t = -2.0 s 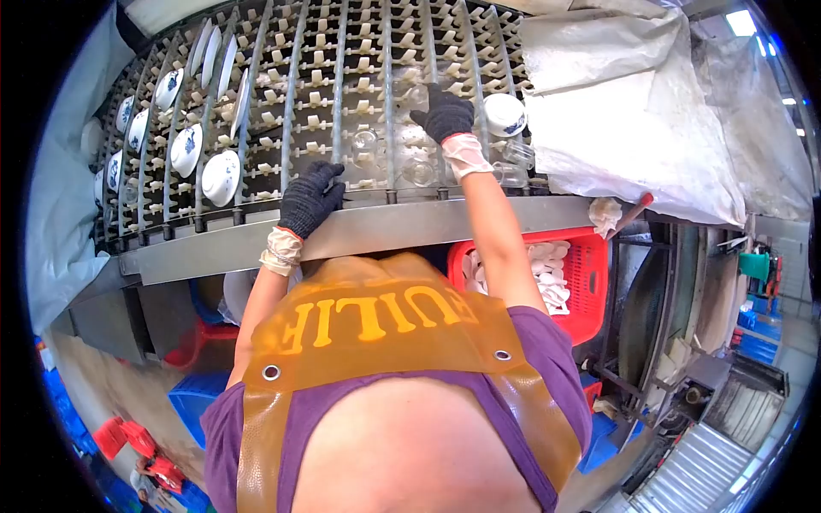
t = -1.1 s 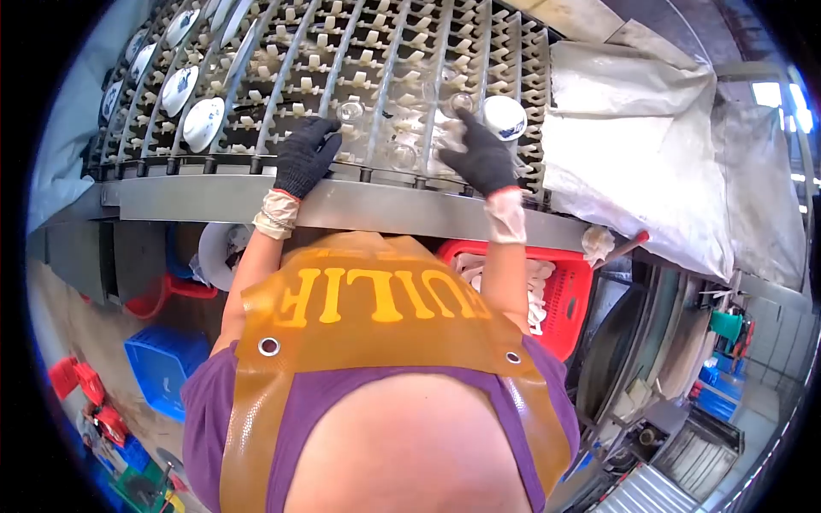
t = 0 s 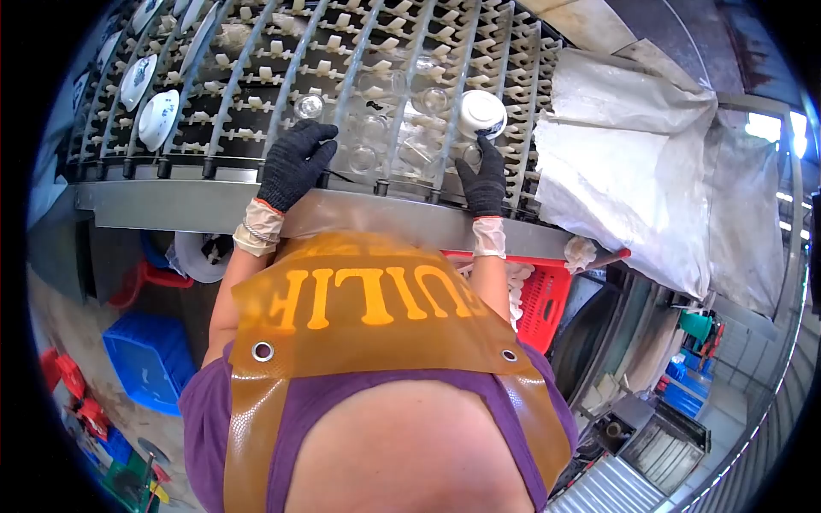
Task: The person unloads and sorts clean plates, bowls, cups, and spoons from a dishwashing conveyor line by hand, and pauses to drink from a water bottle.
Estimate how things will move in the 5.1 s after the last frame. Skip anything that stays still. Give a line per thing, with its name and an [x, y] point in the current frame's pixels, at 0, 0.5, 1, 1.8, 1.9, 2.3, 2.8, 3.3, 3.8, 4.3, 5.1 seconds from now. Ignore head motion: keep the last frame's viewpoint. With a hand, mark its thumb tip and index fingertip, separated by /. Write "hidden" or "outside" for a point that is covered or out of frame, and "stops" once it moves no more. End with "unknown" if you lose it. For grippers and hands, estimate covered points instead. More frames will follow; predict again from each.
clear drinking glass: hidden hidden hidden [545, 192] [545, 192] [539, 164] [502, 175] [492, 174] [482, 172] stops
blue-patterned plate: hidden hidden [545, 146] [510, 129] stops
blue-patterned plate: hidden hidden hidden hidden hidden [572, 117] [572, 117] [572, 117] [572, 117] [566, 102] [542, 131]
left hand: [331, 145]/[332, 129] [288, 190]/[288, 176] [299, 191]/[297, 178] [329, 190]/[328, 176] [334, 191]/[333, 178] [350, 195]/[349, 182] [396, 163]/[403, 155] [493, 238]/[502, 235] [445, 222]/[452, 215] [440, 203]/[442, 194] [428, 205]/[434, 193]
right hand: [460, 161]/[481, 139] [489, 166]/[499, 155] [505, 149]/[518, 138] [564, 135]/[564, 129] [542, 157]/[553, 147] [532, 176]/[551, 157] [483, 184]/[494, 171] [482, 186]/[494, 166] [478, 179]/[490, 157] [578, 111]/[591, 104] [527, 59]/[532, 49]

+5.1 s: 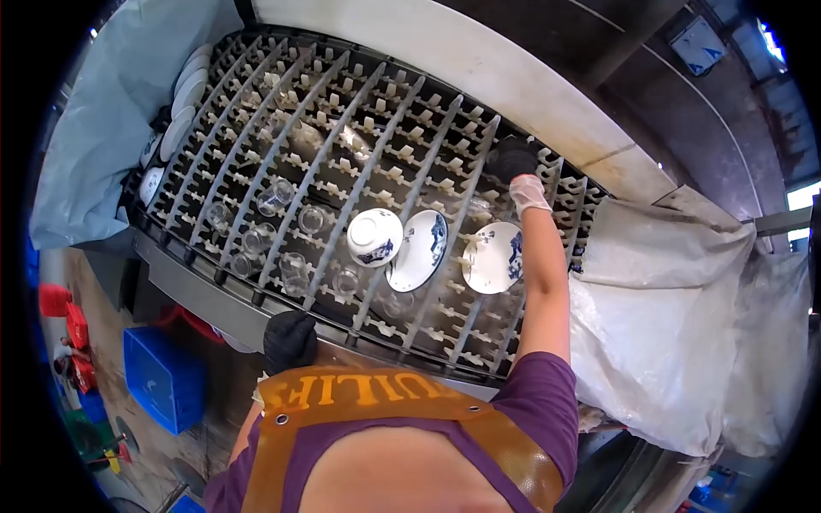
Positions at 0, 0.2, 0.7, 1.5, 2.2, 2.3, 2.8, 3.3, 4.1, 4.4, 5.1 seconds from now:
blue-rimmed patterned plate: hidden hidden [556, 319] [507, 304] stops
small white plate: hidden hidden hidden hidden [595, 284] [595, 284] [595, 284] [569, 202] [563, 221] stops
blue-patterned plate: hidden hidden hidden hidden [577, 322] [578, 318] [554, 319] [554, 311] stops
left hand: [308, 331]/[309, 321] [316, 333]/[319, 324] [333, 342]/[335, 334] [359, 354]/[361, 346] [378, 364]/[380, 356] [383, 364]/[386, 356] [402, 370]/[402, 364] [417, 372]/[418, 367] [431, 374]/[434, 367] [442, 379]/[446, 371] [460, 384]/[463, 377]
right hand: [491, 161]/[502, 147] [505, 173]/[523, 156] [563, 309]/[574, 288] [543, 262]/[567, 239] [581, 291]/[593, 282] [579, 311]/[593, 298] [575, 307]/[579, 300] [579, 202]/[592, 191] [596, 232]/[610, 217] [577, 320]/[582, 310] [570, 346]/[582, 340]

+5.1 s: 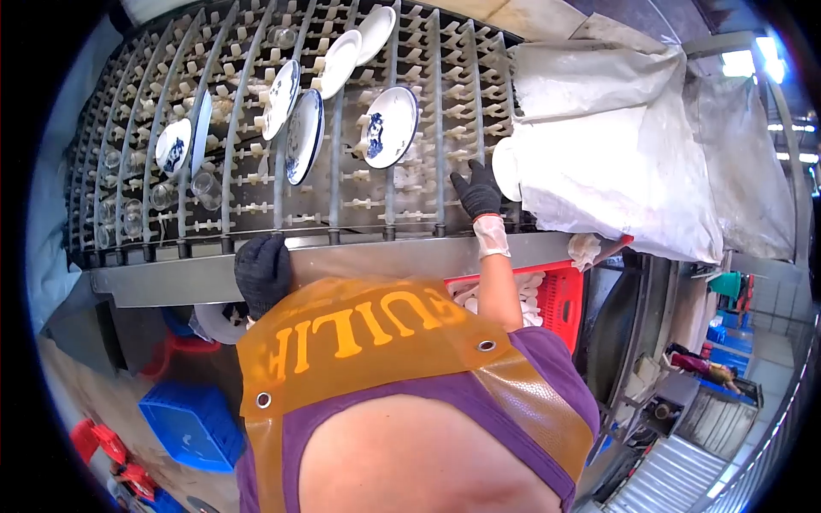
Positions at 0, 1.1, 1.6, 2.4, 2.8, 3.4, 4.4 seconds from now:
white plate with small logo: [511, 168] [435, 149] [420, 173] stops
blue-patterned plate: hidden [537, 197] [539, 181] [469, 164] stops
white bowl: hidden hidden hidden hidden [566, 117] [566, 117] [549, 114]
left hand: [281, 249]/[278, 237] [318, 248]/[315, 237] [339, 246]/[337, 235] [367, 247]/[363, 235] [379, 246]/[377, 235] [395, 252]/[395, 242] [423, 246]/[422, 237]
right hand: [458, 173]/[474, 163] [449, 175]/[442, 173] [529, 200]/[533, 186] [542, 193]/[551, 171] [531, 178]/[542, 160] [502, 102]/[512, 84] [544, 107]/[556, 96]

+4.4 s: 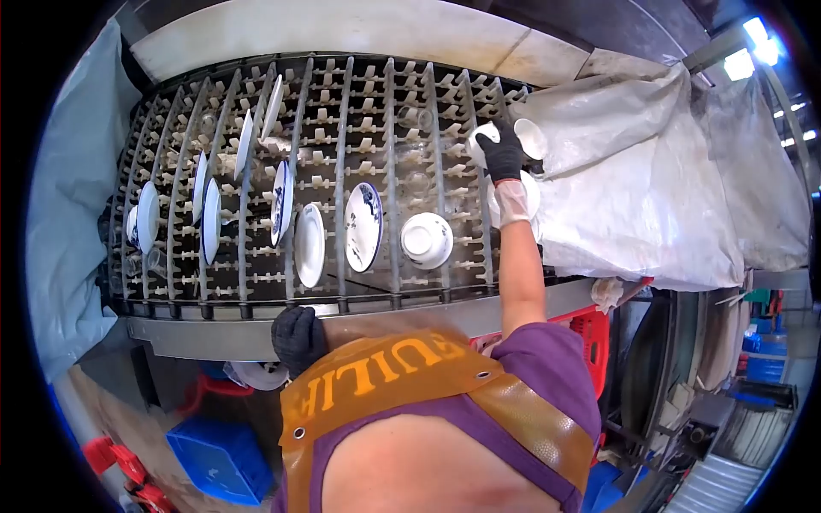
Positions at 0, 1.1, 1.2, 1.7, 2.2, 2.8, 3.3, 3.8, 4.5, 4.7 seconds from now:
white bowl: [485, 144] [461, 160] stops
white plate: [516, 203] [513, 191] [512, 184] [467, 202] stops
blue-patterned bowl: [529, 139] [529, 139] [529, 139] [556, 161] [512, 173] [506, 179] stops
blue-patterned plate: hidden [553, 221] [553, 221] [553, 221] [553, 221] [553, 178] [544, 177] stops
small white cup: hidden hidden hidden hidden [557, 144] [557, 139] [539, 107] [554, 128] stops
white bowl: hidden [525, 261] [525, 261] [525, 261] [525, 261] [525, 261] [525, 261] [525, 261] [525, 259] [495, 284]
left hand: [314, 321]/[309, 312] [351, 317]/[350, 306] [354, 317]/[352, 306] [369, 317]/[367, 306] [383, 314]/[382, 304] [403, 312]/[405, 299] [412, 315]/[413, 302] [430, 308]/[429, 298] [518, 281]/[519, 268] [498, 279]/[504, 268]
right hand: [475, 137]/[492, 120] [517, 187]/[524, 166] [521, 193]/[523, 173] [518, 146]/[526, 128] [533, 166]/[538, 155] [555, 141]/[557, 142] [522, 107]/[529, 88] [560, 158]/[558, 151] [561, 239]/[564, 224] [541, 291]/[538, 274]

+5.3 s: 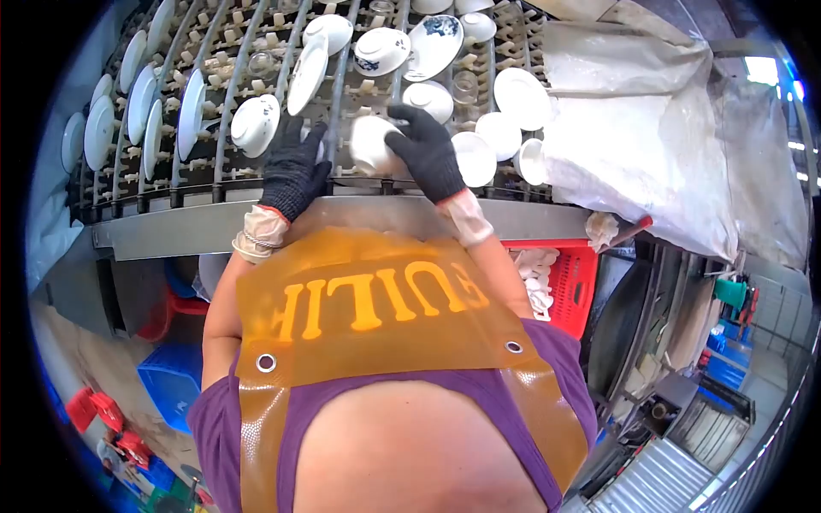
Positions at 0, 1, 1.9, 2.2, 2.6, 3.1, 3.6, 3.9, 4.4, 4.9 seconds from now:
white bowl: [305, 139] [288, 154] stops
white bowl: [376, 145] [351, 127] stops
white bowl: [472, 159] [423, 148] [403, 147] stops
white bowl: [498, 136] [498, 136] [470, 144] [455, 148] stops
small white bowl: [532, 162] [523, 167] [491, 162] stops
white bowl: hidden hidden hidden [520, 70] [507, 56] [507, 56] [461, 55] stops
white plate: [522, 99] [522, 99] [522, 99] [522, 99] [522, 99] [522, 99] [522, 99] [522, 121] [501, 109] [501, 109]
white plate with small logo: hidden hidden [558, 133] [558, 133] [558, 133] [558, 133] [558, 133] [558, 133] [547, 137] [552, 102]
left hand: [321, 163]/[322, 126] [420, 162]/[432, 137] [479, 147]/[465, 122] [483, 87]/[478, 64] [460, 96]/[464, 78] [467, 107]/[468, 85] [465, 105]/[470, 81] [468, 102]/[473, 78] [475, 134]/[474, 101] [449, 176]/[448, 162]
right hand: [390, 137]/[395, 114] [530, 165]/[535, 151] [465, 158]/[476, 130] [520, 65]/[528, 57] [506, 20]/[513, 17] [470, 9]/outside [478, 48]/[465, 36] [511, 101]/[509, 87] [550, 115]/[558, 100] [567, 117]/[559, 114]

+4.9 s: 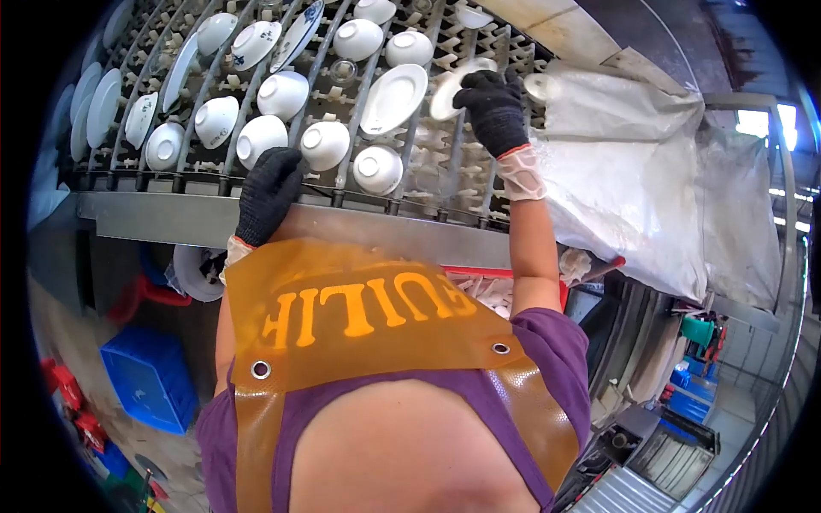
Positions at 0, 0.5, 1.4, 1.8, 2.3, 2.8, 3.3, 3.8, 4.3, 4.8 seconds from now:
white bowl: hidden [535, 197] [535, 161] [479, 157] [467, 157] stops
small white bowl: [540, 87] [540, 87] [540, 87] [540, 87] [501, 92] [476, 97] stops
small white bowl: [473, 15] [473, 15] [473, 15] [473, 15] [473, 15] [473, 15] [464, 10] [453, 25] stops
small white bowl: hidden hidden hidden hidden hidden hidden hidden hidden [572, 104] [549, 93]
left hand: [294, 176]/[295, 158] [307, 185]/[310, 172] [307, 196]/[311, 182] [305, 208]/[306, 194] [308, 212]/[309, 199] [328, 217]/[329, 203] [346, 219]/[344, 203] [360, 216]/[360, 203] [384, 219]/[386, 207] [402, 221]/[403, 209]
right hand: [475, 105]/[464, 101] [436, 186]/[455, 157] [493, 148]/[517, 131] [501, 145]/[512, 128] [512, 82]/[510, 80] [524, 49]/[526, 45] [464, 8]/outside [499, 170]/[504, 157] [499, 200]/[503, 185] [529, 101]/[528, 92]

